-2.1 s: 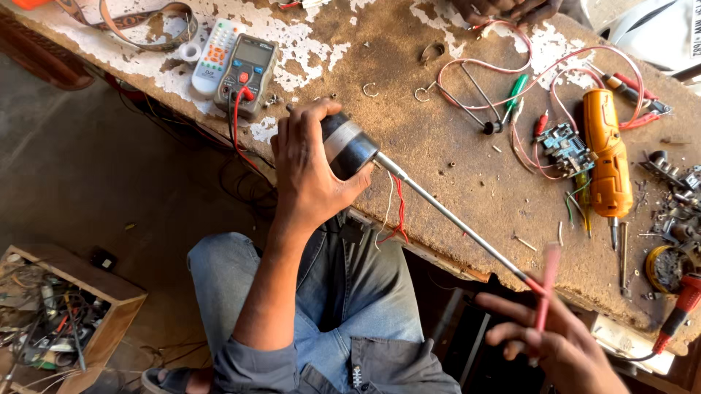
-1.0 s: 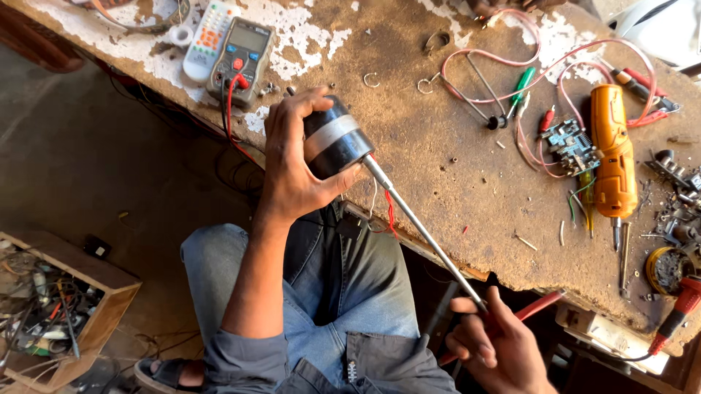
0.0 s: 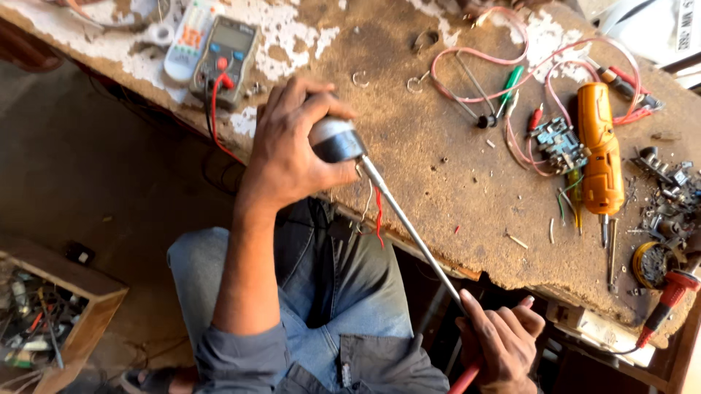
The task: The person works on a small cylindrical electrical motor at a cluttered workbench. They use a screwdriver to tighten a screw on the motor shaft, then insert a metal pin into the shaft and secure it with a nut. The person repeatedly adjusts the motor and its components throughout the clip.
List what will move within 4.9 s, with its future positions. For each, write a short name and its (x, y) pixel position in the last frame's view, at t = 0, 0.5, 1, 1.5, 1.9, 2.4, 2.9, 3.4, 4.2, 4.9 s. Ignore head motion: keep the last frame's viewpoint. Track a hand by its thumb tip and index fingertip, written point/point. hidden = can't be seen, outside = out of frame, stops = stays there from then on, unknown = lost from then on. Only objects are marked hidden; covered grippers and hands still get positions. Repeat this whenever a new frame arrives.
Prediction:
black cylindrical motor with silver band: (332, 134) (339, 119) (314, 129) (324, 128) (336, 140) (375, 161) (380, 158) (395, 158) (353, 153) (301, 157)
T-handle socket wrench with red grip: (418, 239) (420, 228) (394, 246) (506, 171) (430, 63) stops
left hand: (352, 159)/(346, 116) (358, 156)/(358, 114) (333, 170)/(327, 123) (335, 193)/(274, 83) (336, 183)/(301, 106) (334, 184)/(374, 135) (353, 184)/(387, 139) (372, 202)/(388, 139) (344, 188)/(318, 120) (297, 196)/(272, 118)
right hand: (457, 309)/(470, 287) (460, 318)/(459, 287) (444, 306)/(420, 307) (530, 238)/(536, 210) (526, 222)/(528, 137) (392, 103)/(363, 94) (396, 99)/(385, 88) (397, 99)/(397, 98) outside/(639, 10) (368, 111)/(375, 105)

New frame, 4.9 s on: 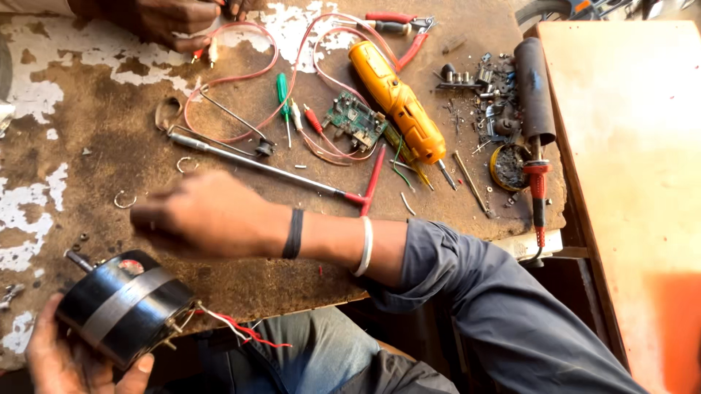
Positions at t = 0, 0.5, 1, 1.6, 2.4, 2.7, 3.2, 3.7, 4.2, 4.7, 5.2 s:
black cylindrical motor with silver band: (127, 306) (126, 304) (132, 287) (157, 293) (185, 283) (188, 283) (169, 292) (145, 281) (175, 277) (175, 280) (155, 258)
long brass bolt: (472, 183) (472, 183) hidden hidden (142, 237) (126, 251) hidden hidden hidden hidden hidden
left hand: (150, 347)/(56, 297) (155, 351)/(64, 295) (158, 337)/(74, 277) (186, 333)/(87, 299) (206, 323)/(165, 280) (210, 324)/(163, 279) (212, 320)/(137, 276) (185, 310)/(71, 267) (210, 315)/(137, 269) (210, 315)/(144, 272) (191, 293)/(88, 252)
right hand: (151, 231)/(157, 219) (183, 210)/(180, 192) (458, 179)/(467, 178) (436, 153)/(440, 153) (192, 247)/(136, 146) (186, 260)/(112, 192) (175, 274)/(150, 275) (157, 267)/(126, 235) (171, 252)/(175, 246) (174, 262)/(190, 245) (178, 268)/(138, 208)

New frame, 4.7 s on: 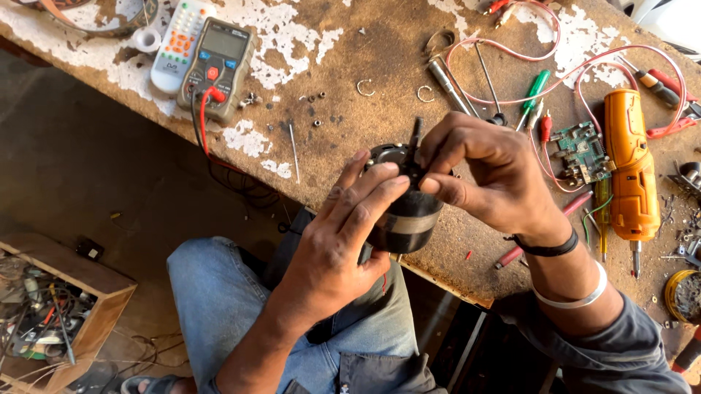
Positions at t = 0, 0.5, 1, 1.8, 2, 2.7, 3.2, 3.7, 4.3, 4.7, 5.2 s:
black cylindrical motor with silver band: (403, 206) (391, 176) (383, 170) (382, 167) (386, 164) (385, 164) (383, 163) (381, 164) (382, 163) (389, 165) (392, 176)
left hand: (386, 250)/(401, 185) (384, 222)/(365, 140) (318, 183)/(323, 141) (312, 130)/(305, 126) (340, 231)/(340, 220) (381, 249)/(379, 242) (352, 233)/(349, 223) (353, 216)/(354, 205) (360, 217)/(348, 209) (320, 182)/(317, 164) (318, 114)/(310, 104)
right hand: (425, 193)/(436, 185) (410, 197)/(399, 126) (396, 236)/(401, 122) (385, 234)/(406, 119) (387, 234)/(407, 118) (390, 232)/(405, 116) (387, 222)/(405, 116) (385, 223)/(403, 115) (384, 223)/(403, 116) (379, 221)/(412, 119) (383, 235)/(413, 137)

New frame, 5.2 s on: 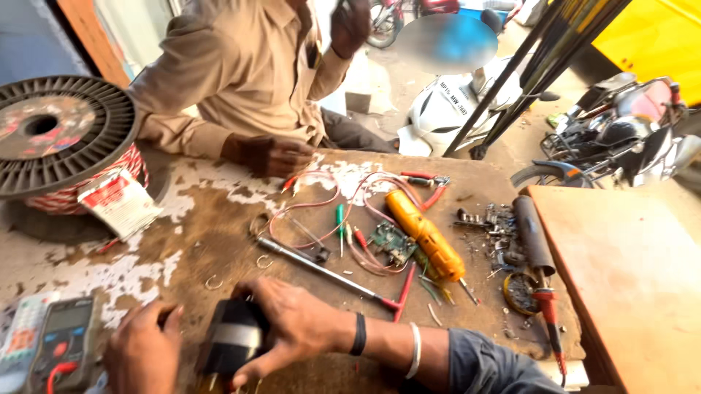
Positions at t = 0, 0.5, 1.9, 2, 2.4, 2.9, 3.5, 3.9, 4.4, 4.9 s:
left hand: (178, 312)/(169, 307) (191, 382)/(183, 373) (189, 388)/(184, 380) (188, 389)/(181, 380) (190, 391)/(178, 381) (192, 391)/(157, 374) (189, 380)/(120, 369) (186, 377)/(124, 363) (182, 386)/(124, 358) (182, 376)/(126, 356)
right hand: (247, 387)/(242, 297) (239, 390)/(234, 290) (225, 366)/(243, 292) (225, 362)/(243, 293) (225, 356)/(241, 295) stops

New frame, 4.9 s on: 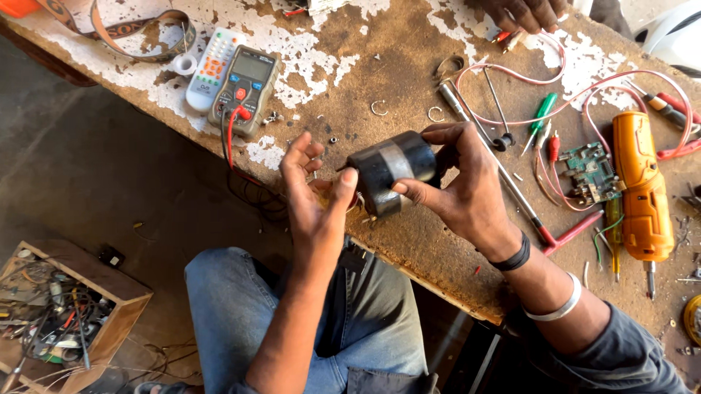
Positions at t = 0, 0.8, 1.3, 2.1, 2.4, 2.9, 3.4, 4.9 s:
left hand: (346, 184)/(306, 139) (349, 190)/(300, 138) (349, 184)/(303, 135) (352, 181)/(301, 132) (356, 182)/(305, 131) (350, 174)/(347, 182) (344, 180)/(340, 181) (343, 179)/(335, 182)

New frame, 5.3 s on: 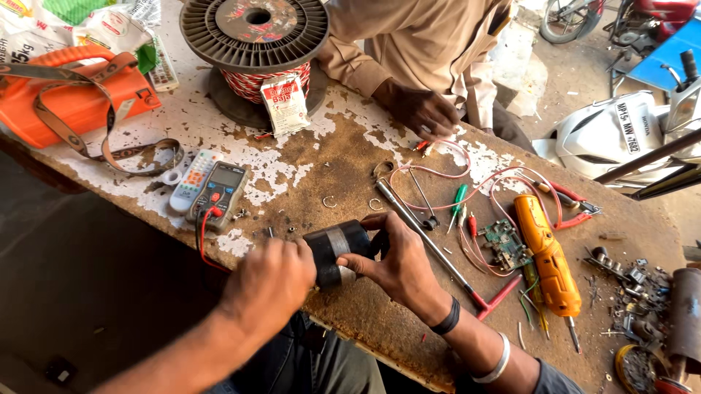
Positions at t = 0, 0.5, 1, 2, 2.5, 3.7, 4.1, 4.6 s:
black cylindrical motor with silver band: (338, 252) (339, 253) (340, 251) (339, 250) (335, 240) (344, 228) (324, 226) (325, 227)
T-handle socket wrench with red grip: (432, 246) (432, 246) (432, 246) (432, 246) (432, 246) (430, 234) (457, 272) (439, 291)
left hand: (298, 258)/(293, 250) (310, 261)/(300, 272) (300, 267)/(298, 257) (294, 264)/(294, 239) (284, 241)/(291, 220) (367, 246)/(309, 199) (350, 245)/(293, 200) (351, 248)/(294, 202)
right hand: (341, 266)/(367, 222) (343, 263)/(366, 223) (343, 261)/(367, 223) (348, 258)/(368, 222) (381, 235)/(375, 227) (465, 281)/(473, 272) (522, 330)/(508, 306) (501, 335)/(486, 310)

